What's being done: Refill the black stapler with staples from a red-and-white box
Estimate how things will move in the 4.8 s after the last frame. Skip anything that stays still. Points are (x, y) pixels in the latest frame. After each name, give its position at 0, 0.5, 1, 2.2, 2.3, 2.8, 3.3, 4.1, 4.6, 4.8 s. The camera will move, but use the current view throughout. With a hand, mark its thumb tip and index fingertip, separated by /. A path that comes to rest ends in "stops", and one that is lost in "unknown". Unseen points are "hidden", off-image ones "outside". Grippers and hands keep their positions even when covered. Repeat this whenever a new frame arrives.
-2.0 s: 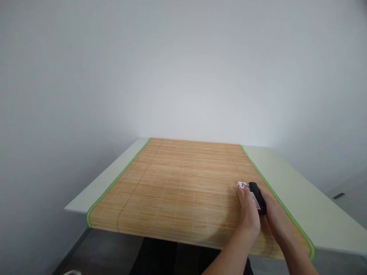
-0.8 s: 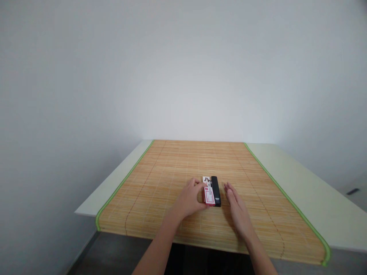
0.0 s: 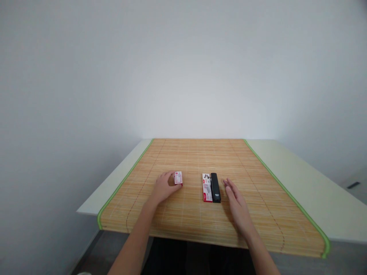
black stapler: (216, 187) (216, 187) (216, 187) (215, 183) (216, 184) (216, 186) (207, 182) (199, 179) (205, 180) (208, 181)
red-and-white staple box: (207, 192) (207, 192) (207, 192) (208, 193) (209, 194) (199, 204) (203, 206) stops
red-and-white staple box: (178, 178) (181, 174) (171, 174) stops
left hand: (180, 184)/(176, 172) (181, 176)/(183, 168) (170, 179)/(168, 172) (213, 205)/(212, 183) (215, 207)/(213, 185) (193, 212)/(201, 187) (195, 197)/(193, 183) (193, 186)/(193, 172) stops
right hand: (229, 188)/(227, 179) (229, 188)/(227, 179) (226, 188)/(227, 178) (214, 195)/(221, 180) (214, 195)/(221, 180) (217, 193)/(216, 184) (213, 189)/(208, 180) (195, 181)/(193, 177) (213, 173)/(211, 167) (226, 174)/(224, 167)

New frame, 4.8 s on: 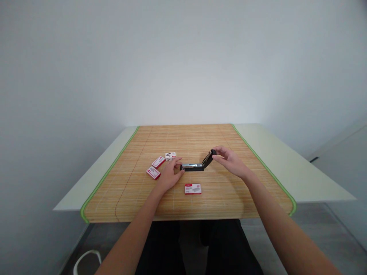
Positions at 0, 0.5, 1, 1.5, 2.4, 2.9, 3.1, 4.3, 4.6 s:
silver strip of staples: (188, 165) (188, 165) (188, 165) (186, 165) (186, 165) (186, 164) (193, 160) (205, 182) (207, 182)
left hand: (183, 171)/(182, 158) (182, 171)/(183, 159) (183, 171)/(183, 160) (183, 172)/(183, 160) (183, 171)/(183, 160) (183, 171)/(183, 160) (183, 171)/(183, 160) (190, 196)/(190, 185) (191, 196)/(192, 185)
right hand: (215, 157)/(213, 151) (225, 165)/(223, 158) (192, 166)/(190, 168) (191, 163)/(190, 166) (190, 162)/(190, 164) (189, 161)/(189, 163) (197, 159)/(196, 161) (208, 180)/(209, 182) (211, 178)/(211, 180)

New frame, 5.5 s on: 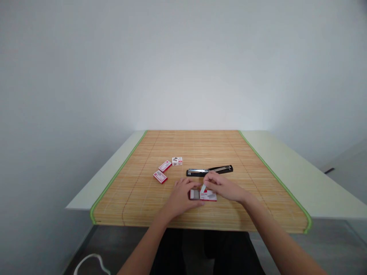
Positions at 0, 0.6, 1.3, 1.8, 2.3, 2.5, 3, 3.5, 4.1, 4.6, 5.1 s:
red-and-white staple box: (205, 195) (199, 193) (197, 194) (199, 193) (201, 192) (201, 193) (201, 193) (198, 193) (200, 194) (203, 195) (205, 193)
silver strip of staples: (203, 189) (198, 189) (198, 191) (197, 192) (197, 191) (197, 192) (197, 193) (196, 193) hidden hidden hidden
left hand: (203, 206)/(202, 188) (202, 200)/(197, 191) (200, 199)/(195, 191) (199, 201)/(194, 191) (199, 201)/(194, 191) (200, 201)/(195, 190) (199, 201)/(194, 191) (199, 201)/(194, 191) (199, 201)/(194, 191) (194, 196)/(195, 194) (192, 199)/(190, 186)
right hand: (206, 183)/(206, 187) (202, 184)/(203, 189) (204, 187)/(203, 191) (201, 189)/(203, 193) (203, 193)/(202, 190) (202, 191)/(202, 191) (202, 195)/(199, 192) (199, 193)/(198, 195) (199, 198)/(198, 198) (200, 198)/(198, 199) (209, 199)/(201, 188)

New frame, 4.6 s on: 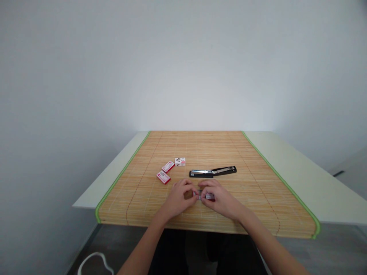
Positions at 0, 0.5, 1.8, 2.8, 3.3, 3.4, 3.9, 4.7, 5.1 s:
red-and-white staple box: (207, 196) (208, 194) (207, 193) (207, 193) (207, 193) (207, 193) (207, 193) (212, 194) (162, 167)
red-and-white staple box: (168, 167) (168, 167) (168, 167) (168, 167) (168, 167) (166, 165) (155, 165) (139, 164) (139, 164)
red-and-white staple box: (163, 177) (163, 177) (163, 177) (163, 177) (163, 177) (161, 175) (146, 174) (136, 174) (136, 174)
small white box with black picture: (180, 162) (180, 162) (180, 162) (180, 162) (180, 162) (180, 159) (167, 156) (149, 156) (149, 156)
left hand: (198, 197)/(199, 195) (196, 200)/(194, 187) (204, 198)/(202, 188) (197, 179)/(197, 173) (198, 177)/(195, 166) (192, 171)/(192, 162) (170, 163)/(171, 155) (206, 204)/(211, 191) (163, 173)/(163, 168)
right hand: (204, 199)/(202, 200) (213, 200)/(205, 189) (212, 199)/(210, 187) (208, 172)/(204, 165) (211, 176)/(208, 168) stops

